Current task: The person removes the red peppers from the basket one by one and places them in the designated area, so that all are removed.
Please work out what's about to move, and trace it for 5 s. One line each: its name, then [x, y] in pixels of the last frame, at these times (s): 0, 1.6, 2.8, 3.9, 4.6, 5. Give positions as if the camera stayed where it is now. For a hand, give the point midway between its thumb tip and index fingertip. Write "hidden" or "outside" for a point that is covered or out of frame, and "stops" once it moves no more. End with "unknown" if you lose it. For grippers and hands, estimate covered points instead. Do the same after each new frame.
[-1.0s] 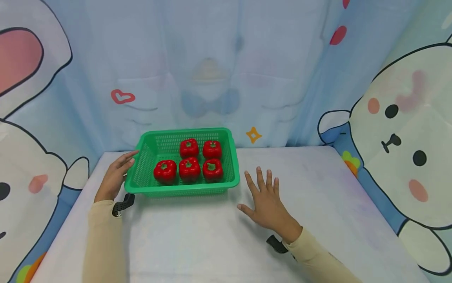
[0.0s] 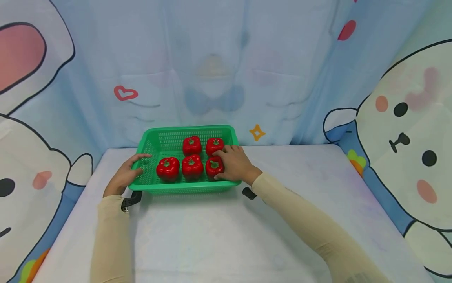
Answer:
red bell pepper: [215, 167] [254, 141] [256, 148] stops
red bell pepper: [192, 167] [192, 167] [192, 167] [198, 163] [269, 137] [283, 148]
right hand: [227, 166] [266, 136] [212, 159] [211, 159] [279, 132] [294, 142]

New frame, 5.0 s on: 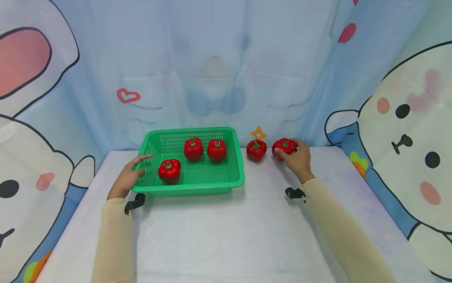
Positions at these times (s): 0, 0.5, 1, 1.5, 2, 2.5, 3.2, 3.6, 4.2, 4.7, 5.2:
red bell pepper: [217, 150] [217, 150] [217, 150] [217, 150] [216, 150] [216, 149] [232, 139] [290, 132] [308, 147] stops
right hand: [295, 143] [292, 144] [281, 138] [242, 144] [228, 145] [228, 147] [245, 136] [301, 128] [322, 144] [319, 142] [267, 146]

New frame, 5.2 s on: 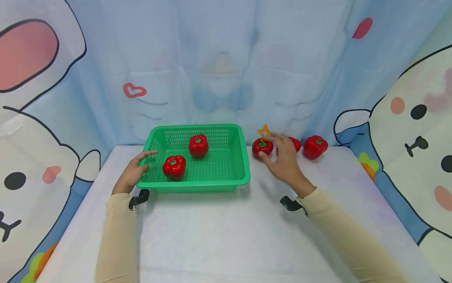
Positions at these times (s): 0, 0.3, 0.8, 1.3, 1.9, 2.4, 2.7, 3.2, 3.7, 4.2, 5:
red bell pepper: [174, 167] [174, 167] [173, 166] [173, 165] [194, 157] [237, 158] [269, 155] [267, 164] stops
right hand: [273, 145] [222, 160] [187, 161] [188, 162] [206, 153] [248, 150] [279, 151] [279, 161] [274, 157] [232, 138] [210, 140]

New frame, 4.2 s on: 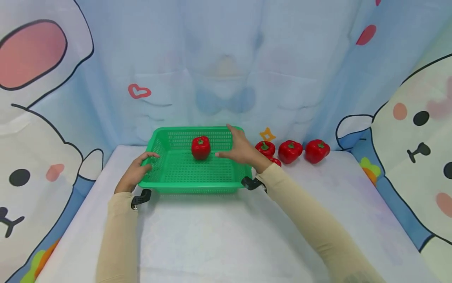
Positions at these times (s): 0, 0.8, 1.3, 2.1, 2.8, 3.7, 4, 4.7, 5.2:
red bell pepper: [201, 148] [200, 147] [200, 146] [236, 144] [301, 166] [296, 172] stops
right hand: [235, 140] [213, 142] [214, 142] [245, 135] [313, 157] [312, 164] [316, 166] [329, 169] [330, 168]

